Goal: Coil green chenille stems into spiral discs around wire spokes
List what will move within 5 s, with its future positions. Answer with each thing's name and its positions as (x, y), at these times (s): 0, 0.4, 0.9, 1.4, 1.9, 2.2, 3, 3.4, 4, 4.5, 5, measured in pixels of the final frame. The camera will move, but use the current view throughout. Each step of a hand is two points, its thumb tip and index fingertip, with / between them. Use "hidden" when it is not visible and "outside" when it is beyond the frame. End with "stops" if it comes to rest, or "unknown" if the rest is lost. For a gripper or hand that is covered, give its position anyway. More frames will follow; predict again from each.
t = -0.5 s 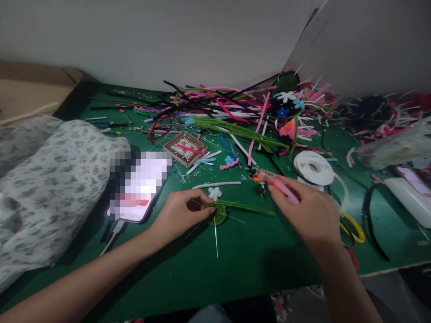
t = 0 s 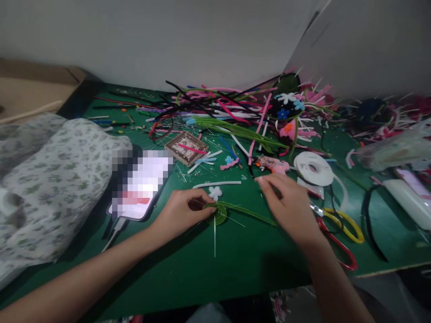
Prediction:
green chenille spiral disc with wire spokes: (220, 213) (220, 215) (221, 214) (221, 214) (221, 214) (221, 214) (227, 212) (234, 212) (225, 215) (220, 215) (217, 209)
left hand: (215, 209)/(212, 209) (215, 211)/(215, 211) (216, 211)/(214, 211) (216, 210)/(215, 209) (216, 209)/(214, 209) (216, 210)/(214, 209) (221, 217)/(224, 206) (224, 218)/(224, 213) (223, 212)/(222, 209) (221, 210)/(219, 210) (217, 203)/(215, 196)
right hand: (261, 181)/(256, 180) (258, 188)/(262, 181) (250, 207)/(241, 199) (241, 216)/(235, 219) (236, 218)/(228, 218) (233, 217)/(226, 214) (238, 209)/(235, 209) (242, 202)/(238, 208) (231, 198)/(225, 202) (226, 199)/(213, 186) (222, 196)/(216, 174)

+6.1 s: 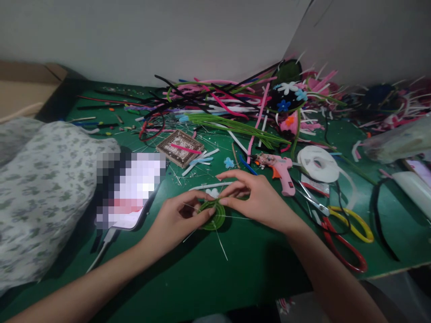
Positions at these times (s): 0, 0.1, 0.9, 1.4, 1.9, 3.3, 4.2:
green chenille spiral disc with wire spokes: (213, 216) (214, 215) (213, 218) (214, 217) (220, 238) (215, 219) (215, 218)
left hand: (215, 211)/(212, 203) (214, 210)/(212, 202) (216, 213)/(215, 203) (215, 212)/(215, 204) (221, 232)/(224, 225) (216, 214)/(215, 204) (216, 214)/(213, 206)
right hand: (224, 201)/(215, 181) (226, 198)/(217, 180) (227, 204)/(224, 185) (238, 183)/(241, 170) (225, 216)/(218, 215) (230, 206)/(224, 210) (232, 205)/(229, 209)

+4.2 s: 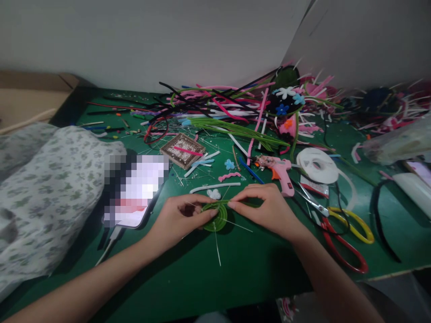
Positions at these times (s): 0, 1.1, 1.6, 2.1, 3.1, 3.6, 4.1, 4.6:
green chenille spiral disc with wire spokes: (215, 216) (211, 206) (209, 204) (210, 206) (203, 196) stops
pink hot glue gun: (279, 170) (285, 160) (250, 180) (247, 181) stops
left hand: (217, 213)/(214, 205) (210, 202)/(206, 195) (208, 200)/(207, 192) (210, 200)/(207, 194) (201, 191)/(197, 185) stops
right hand: (232, 204)/(229, 208) (280, 167)/(291, 165) (252, 188)/(261, 182) (249, 189)/(258, 183) (253, 189)/(263, 185) stops

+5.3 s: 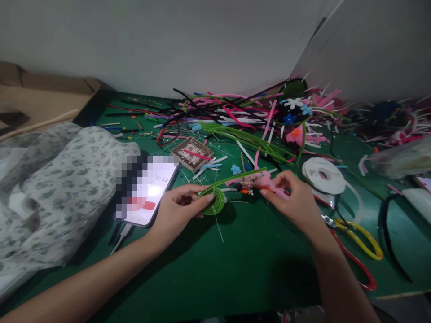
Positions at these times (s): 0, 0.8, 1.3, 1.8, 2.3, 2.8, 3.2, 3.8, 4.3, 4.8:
green chenille spiral disc with wire spokes: (213, 201) (218, 209) (218, 210) (218, 211) (218, 210) (218, 210) (219, 205) (234, 218) (227, 230) (224, 219)
pink hot glue gun: (263, 184) (270, 178) stops
left hand: (213, 197)/(209, 190) (218, 206)/(216, 197) (218, 207)/(217, 199) (217, 208)/(217, 200) (217, 207)/(217, 200) (217, 206)/(215, 200) (221, 208)/(217, 197) (209, 192)/(227, 210) (227, 220)/(226, 222) (224, 209)/(223, 213)
right hand: (263, 190)/(275, 186) (242, 209)/(236, 208) (226, 222)/(233, 209) (227, 219)/(230, 210) (232, 212)/(228, 210) (231, 209)/(229, 207) (234, 202)/(229, 202) (248, 203)/(241, 210) (238, 213)/(233, 223) (235, 201)/(221, 190)

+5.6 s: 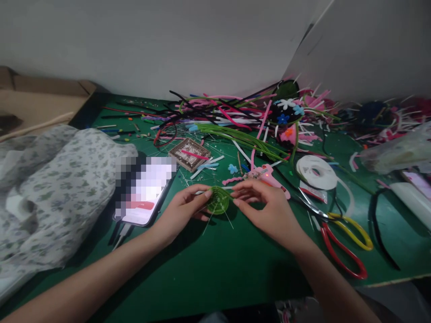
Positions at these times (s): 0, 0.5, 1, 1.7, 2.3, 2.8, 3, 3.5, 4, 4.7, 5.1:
green chenille spiral disc with wire spokes: (218, 201) (216, 201) (217, 199) (261, 179) (265, 199) (250, 202) (251, 204) (287, 196) (254, 206) (269, 195) (279, 203)
left hand: (215, 192)/(215, 192) (215, 193)/(216, 191) (213, 194)/(216, 190) (211, 190)/(206, 195) (237, 222)/(231, 180) (248, 232)/(249, 219) (252, 233)/(250, 221) (205, 169)/(210, 200) (260, 203)/(252, 219) (229, 178)/(220, 174) (243, 188)/(247, 214)
right hand: (239, 200)/(232, 190) (229, 202)/(224, 195) (227, 197)/(224, 197) (260, 184)/(255, 183) (261, 207)/(247, 198) (247, 215)/(239, 204) (250, 216)/(242, 207) (281, 204)/(265, 196) (259, 207)/(256, 208) (271, 201)/(270, 200) (268, 209)/(266, 211)

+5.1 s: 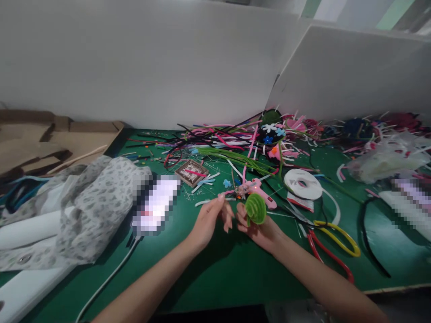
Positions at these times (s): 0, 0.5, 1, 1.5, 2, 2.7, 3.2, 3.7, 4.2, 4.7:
green chenille spiral disc with wire spokes: (256, 208) (247, 212) (257, 209) (241, 218) (243, 226) (234, 200) (237, 201) (236, 202) (236, 204) (234, 211)
left hand: (226, 196)/(231, 218) (232, 205)/(229, 222) (232, 205)/(230, 202) (239, 221)/(239, 205) (242, 231)/(243, 211) (224, 198)/(230, 191) (233, 206)/(233, 197) (233, 207)/(233, 197) (227, 197)/(230, 191) (232, 207)/(230, 203)
right hand: (246, 212)/(248, 216) (244, 214)/(242, 216) (254, 215)/(248, 219) (237, 223)/(233, 226) (234, 226)/(232, 227) (242, 200)/(242, 203) (245, 199)/(243, 200) (245, 200)/(241, 201) (244, 202)/(242, 201) (241, 207)/(236, 209)

